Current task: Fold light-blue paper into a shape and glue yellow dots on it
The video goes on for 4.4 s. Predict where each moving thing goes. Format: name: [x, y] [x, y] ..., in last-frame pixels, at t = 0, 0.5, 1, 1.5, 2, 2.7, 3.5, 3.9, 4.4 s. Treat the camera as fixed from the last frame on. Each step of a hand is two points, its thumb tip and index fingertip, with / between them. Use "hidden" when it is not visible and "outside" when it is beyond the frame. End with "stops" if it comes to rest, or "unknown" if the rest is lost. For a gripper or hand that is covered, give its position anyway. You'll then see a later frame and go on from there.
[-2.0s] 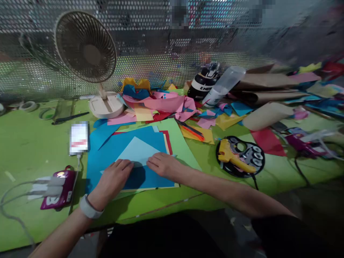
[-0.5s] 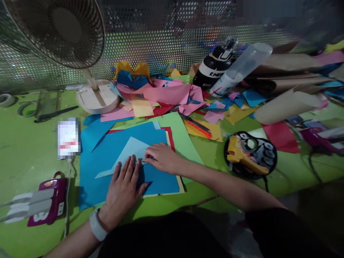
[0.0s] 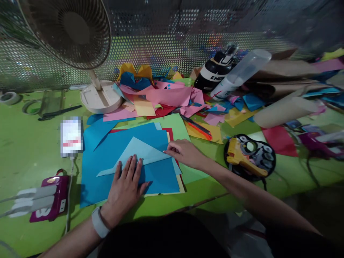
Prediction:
left hand: [149, 183]/[143, 160] [147, 182]/[141, 158] [146, 182]/[139, 158] [151, 182]/[142, 159] [148, 185]/[143, 159] [127, 198]/[107, 167] [160, 182]/[148, 156] [123, 189]/[102, 160] [143, 176]/[135, 148]
right hand: [164, 150]/[170, 154] [146, 179]/[142, 158] [148, 179]/[142, 159] [148, 177]/[142, 158] [142, 189]/[140, 158] [165, 181]/[165, 151] [153, 181]/[146, 158] [153, 177]/[148, 158] [156, 163]/[149, 158]

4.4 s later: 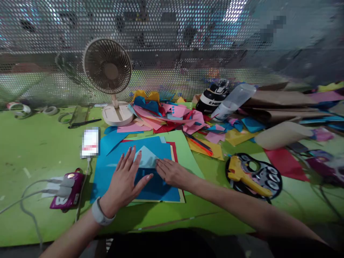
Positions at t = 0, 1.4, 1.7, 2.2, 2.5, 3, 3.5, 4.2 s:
light-blue folded paper: [145, 158] [144, 150] [143, 152] [146, 158] [147, 158] [148, 159] [148, 158] [147, 156]
left hand: [148, 177]/[144, 152] [142, 157]/[143, 160] [137, 153]/[135, 155] [138, 161]/[135, 166] [142, 177]/[144, 169] [146, 181]/[147, 172] [145, 181]/[145, 168] [141, 178]/[147, 164]
right hand: [161, 171]/[154, 167] [159, 169]/[149, 162] [162, 166]/[151, 161] [155, 185]/[147, 182] [154, 184]/[148, 182] [154, 188]/[152, 189] [147, 181]/[153, 181] [159, 174]/[156, 181]

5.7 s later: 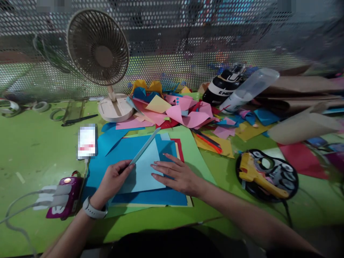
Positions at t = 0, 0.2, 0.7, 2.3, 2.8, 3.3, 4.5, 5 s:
light-blue folded paper: [145, 169] [144, 169] [139, 166] [135, 162] [135, 161] [128, 176] [134, 170] [134, 169]
stack of blue, yellow and red sheets: [129, 153] [129, 153] [129, 153] [129, 153] [160, 168] [144, 165] [157, 178] [159, 175]
left hand: [134, 166]/[136, 163] [135, 167]/[137, 163] [131, 163]/[130, 161] [126, 160]/[126, 159] [127, 158]/[125, 157] [129, 163]/[128, 160] stops
right hand: [161, 178]/[153, 176] [162, 175]/[154, 174] [168, 163]/[160, 150] [174, 145]/[177, 130] [173, 147]/[171, 134] [159, 203]/[145, 185] [163, 170]/[156, 162] [166, 159]/[179, 170]

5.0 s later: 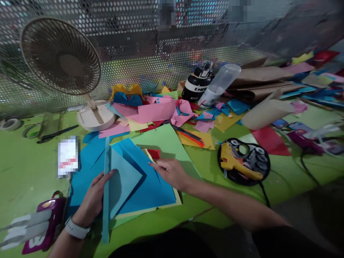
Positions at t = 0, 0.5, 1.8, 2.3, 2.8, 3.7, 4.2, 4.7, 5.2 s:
light-blue folded paper: [121, 179] hidden [127, 181] [131, 178] [131, 183] [159, 201] [133, 170] [136, 169] [134, 176]
stack of blue, yellow and red sheets: [144, 183] [144, 182] [123, 197] stops
right hand: [150, 164]/[165, 173] [151, 160]/[169, 166] [148, 179]/[132, 178] [153, 173]/[137, 173] [155, 180]/[139, 175] [153, 204]/[140, 187] [143, 197]/[132, 191] [141, 194]/[129, 194] [141, 198]/[131, 200]

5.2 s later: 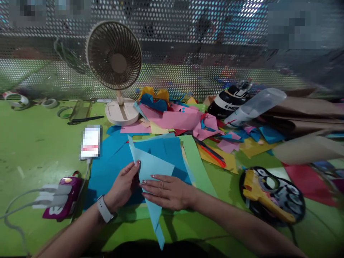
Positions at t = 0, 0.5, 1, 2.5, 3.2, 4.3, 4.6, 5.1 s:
light-blue folded paper: [152, 175] [151, 177] [151, 174] [162, 186] [165, 183] [147, 162] stops
left hand: [142, 163]/[140, 167] [139, 161]/[139, 164] [149, 172]/[152, 170] [157, 181]/[155, 188] [160, 188]/[149, 196] [145, 167]/[142, 177] [153, 176]/[148, 169] [153, 175]/[146, 167]
right hand: [154, 198]/[144, 196] [155, 201]/[146, 196] [148, 181]/[151, 182] [155, 168]/[153, 166] [157, 166]/[158, 166] [153, 169]/[153, 169] [153, 171]/[154, 172] [156, 162]/[161, 168]

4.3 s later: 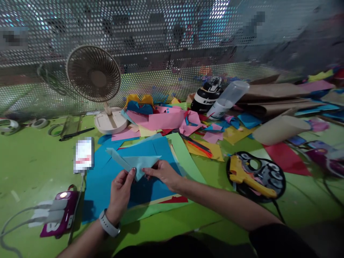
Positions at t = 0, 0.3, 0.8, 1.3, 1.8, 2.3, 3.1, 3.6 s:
light-blue folded paper: [137, 165] [136, 165] [135, 165] [133, 165] [134, 167] [141, 173] [140, 170] [144, 174]
left hand: [136, 170]/[134, 180] [144, 177]/[140, 172] [143, 176]/[138, 170] [142, 176]/[137, 170] [142, 177]/[136, 171] [147, 185]/[144, 175] [144, 183]/[139, 171] [136, 173]/[140, 167]
right hand: [142, 170]/[144, 171] [142, 173]/[146, 174] [145, 164]/[152, 169] [144, 168]/[147, 170] [147, 162]/[155, 166] [152, 187]/[155, 183] [165, 171]/[166, 171] [163, 174]/[161, 168]

